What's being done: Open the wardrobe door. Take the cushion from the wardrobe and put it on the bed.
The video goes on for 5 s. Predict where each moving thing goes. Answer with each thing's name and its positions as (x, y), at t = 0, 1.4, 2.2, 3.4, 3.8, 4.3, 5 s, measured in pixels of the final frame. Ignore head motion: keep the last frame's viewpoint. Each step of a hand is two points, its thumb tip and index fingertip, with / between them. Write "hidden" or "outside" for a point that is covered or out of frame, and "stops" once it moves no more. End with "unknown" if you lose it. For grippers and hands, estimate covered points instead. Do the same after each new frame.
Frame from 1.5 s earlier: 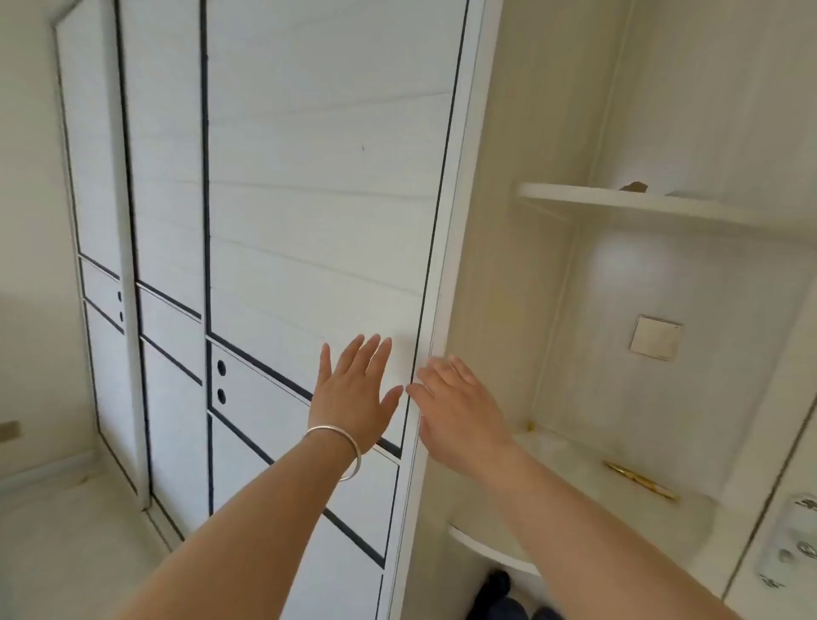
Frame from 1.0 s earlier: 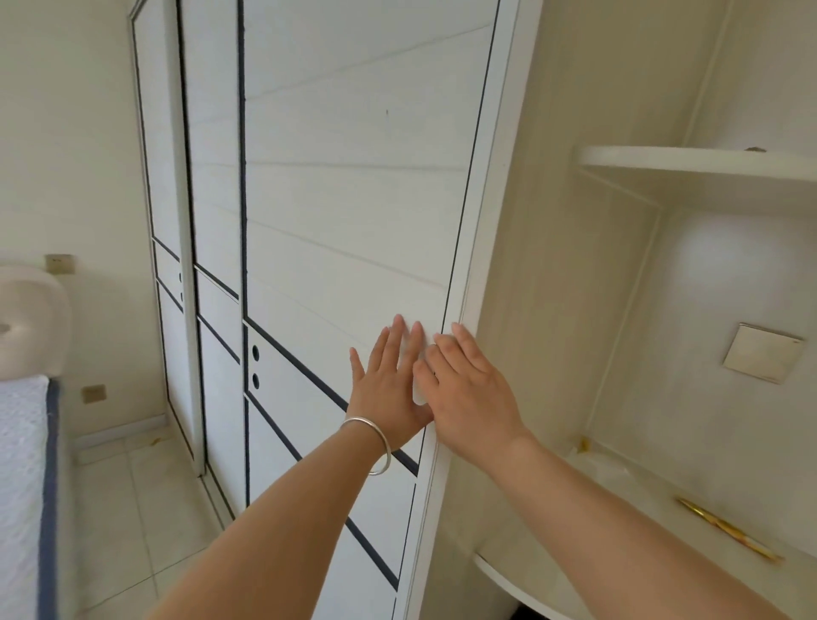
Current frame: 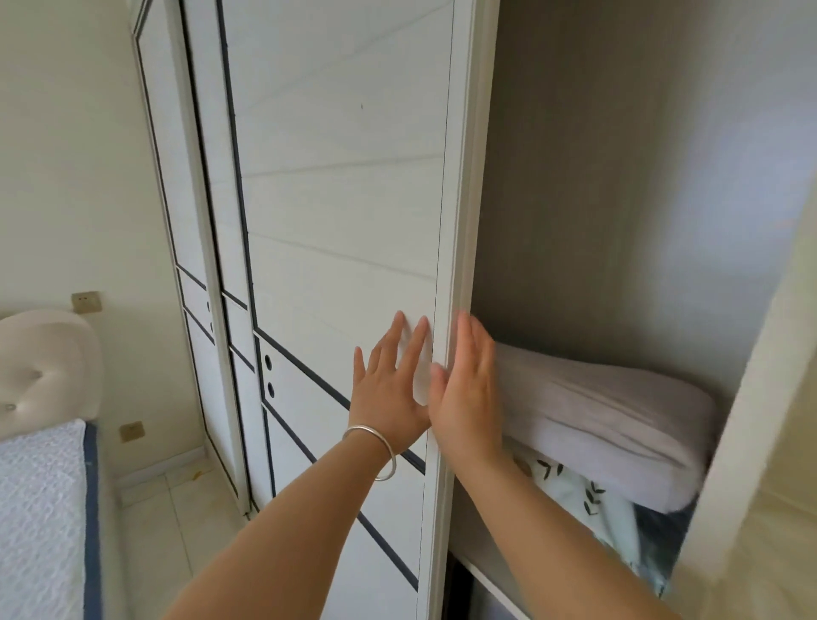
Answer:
white sliding wardrobe door with black trim: (351, 262) (246, 246) (350, 332) stops
pink cushion with grey quilted panel: (594, 415) (594, 415) (594, 415) (507, 369) (496, 367) (479, 358) (467, 344)
left hand: (455, 382)/(423, 318) (289, 302)/(277, 261) (324, 297)/(334, 277) (467, 331)/(456, 324) (448, 344)/(439, 334) (436, 346)/(395, 371) (406, 331)/(391, 355)
right hand: (434, 356)/(461, 304) (284, 288)/(306, 270) (319, 289)/(326, 285) (518, 328)/(534, 329) (516, 312)/(527, 330) (514, 303)/(526, 321) (493, 281)/(507, 308)

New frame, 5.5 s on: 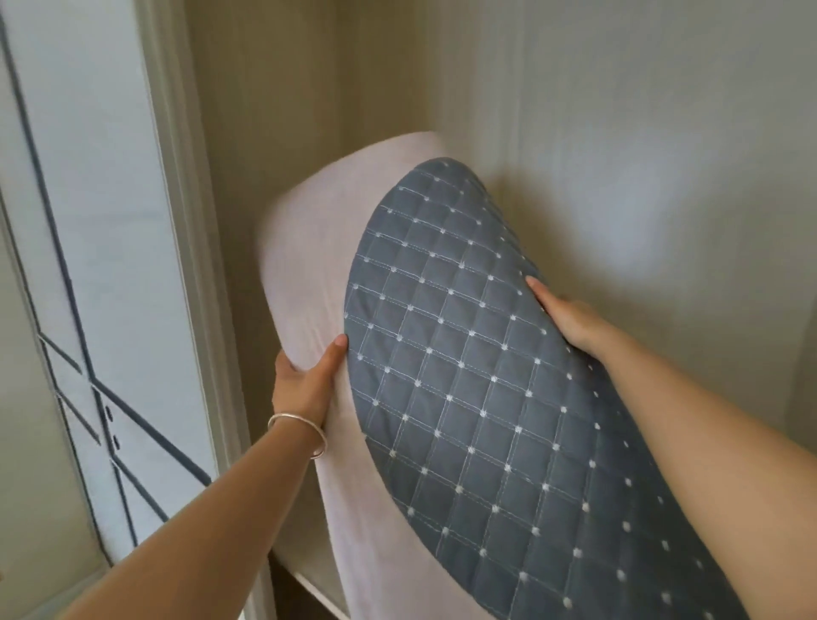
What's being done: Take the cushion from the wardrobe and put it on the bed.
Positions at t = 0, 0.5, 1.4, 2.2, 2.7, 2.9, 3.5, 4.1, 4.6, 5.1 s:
pink cushion with grey quilted panel: (460, 403) (350, 392) outside outside outside outside outside outside outside outside
left hand: (343, 335)/(308, 343) (215, 294)/(177, 275) outside outside outside outside outside outside outside outside
right hand: (527, 272)/(532, 302) (530, 275)/(512, 300) (145, 324)/(180, 319) outside outside outside outside outside outside outside

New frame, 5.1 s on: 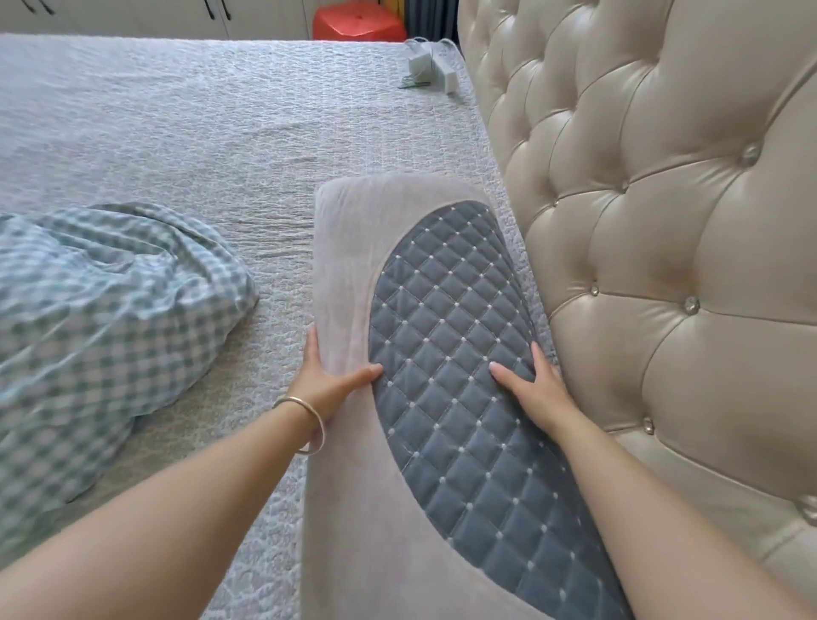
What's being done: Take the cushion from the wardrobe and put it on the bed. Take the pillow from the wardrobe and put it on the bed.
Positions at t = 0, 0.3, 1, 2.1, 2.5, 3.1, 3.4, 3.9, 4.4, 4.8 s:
pink cushion with grey quilted panel: (434, 403) (443, 396) (140, 364) stops
left hand: (380, 366)/(314, 321) (400, 365)/(335, 323) (310, 512)/(291, 473) unknown
right hand: (490, 364)/(532, 342) (501, 376)/(547, 350) (365, 480)/(378, 426) unknown

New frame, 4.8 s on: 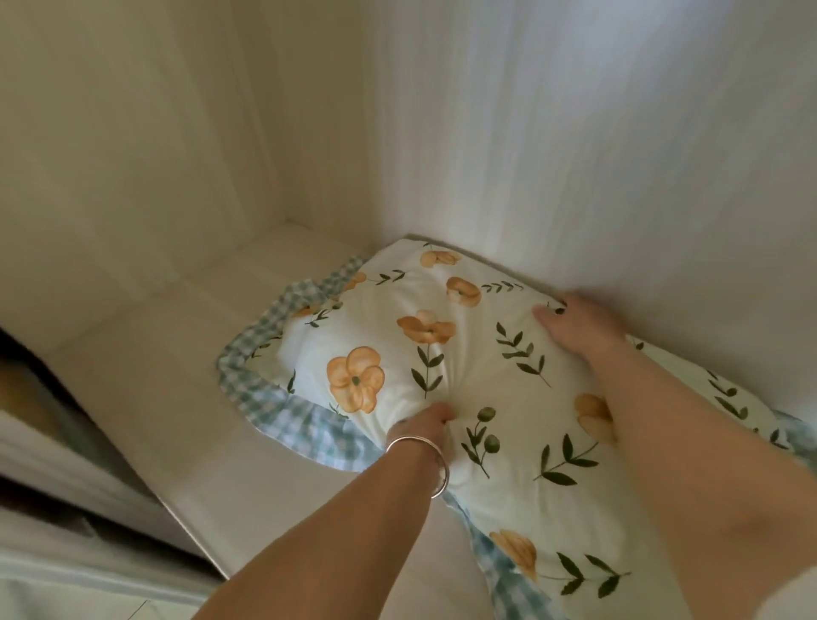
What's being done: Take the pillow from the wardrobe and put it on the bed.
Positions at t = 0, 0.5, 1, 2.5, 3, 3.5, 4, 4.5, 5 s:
floral pillow with checked ruffle: (498, 409) (410, 425) outside outside outside outside outside outside outside
left hand: (460, 411)/(436, 422) (306, 415)/(307, 412) outside/(79, 372) unknown
right hand: (534, 301)/(561, 306) (469, 297)/(470, 336) (430, 449)/(459, 385) outside outside outside outside outside outside

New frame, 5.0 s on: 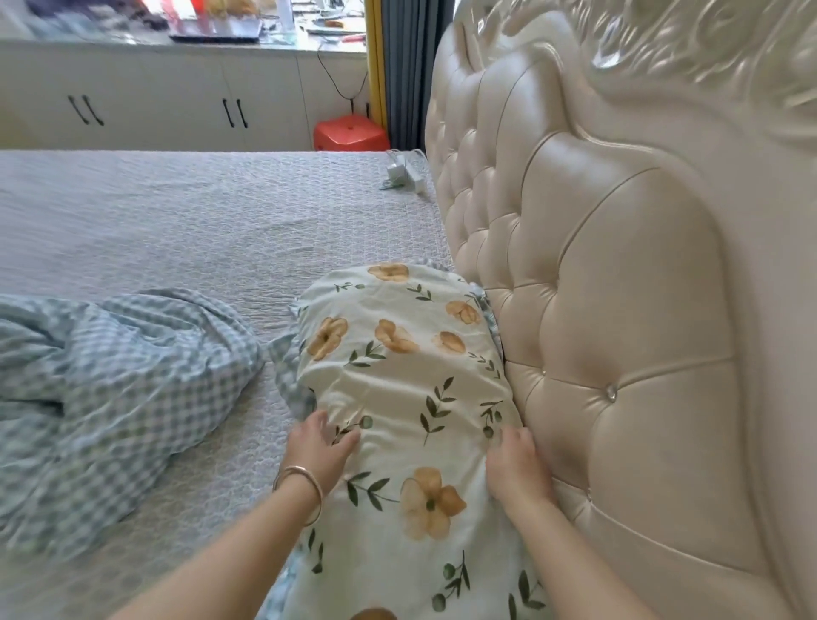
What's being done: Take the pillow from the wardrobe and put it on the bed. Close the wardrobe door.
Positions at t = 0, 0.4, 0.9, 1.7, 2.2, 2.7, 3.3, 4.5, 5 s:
floral pillow with checked ruffle: (408, 447) (386, 457) (386, 457) hidden hidden hidden hidden hidden hidden
left hand: (362, 427)/(328, 411) (167, 501)/(173, 446) unknown
right hand: (498, 442)/(502, 430) (305, 483)/(319, 442) outside unknown

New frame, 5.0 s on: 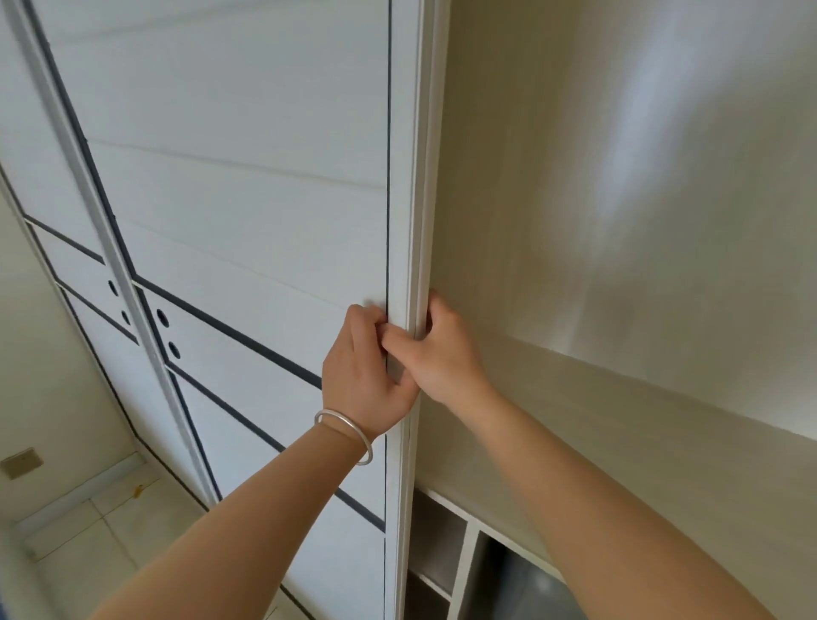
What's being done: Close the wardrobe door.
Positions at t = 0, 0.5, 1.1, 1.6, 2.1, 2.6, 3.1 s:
white sliding wardrobe door with black trim: (268, 262) (342, 283) (537, 301) (784, 317) outside outside outside
left hand: (418, 352)/(389, 327) (561, 412)/(527, 381) outside outside outside outside unknown
right hand: (377, 328)/(392, 313) (516, 387)/(517, 361) outside outside outside unknown

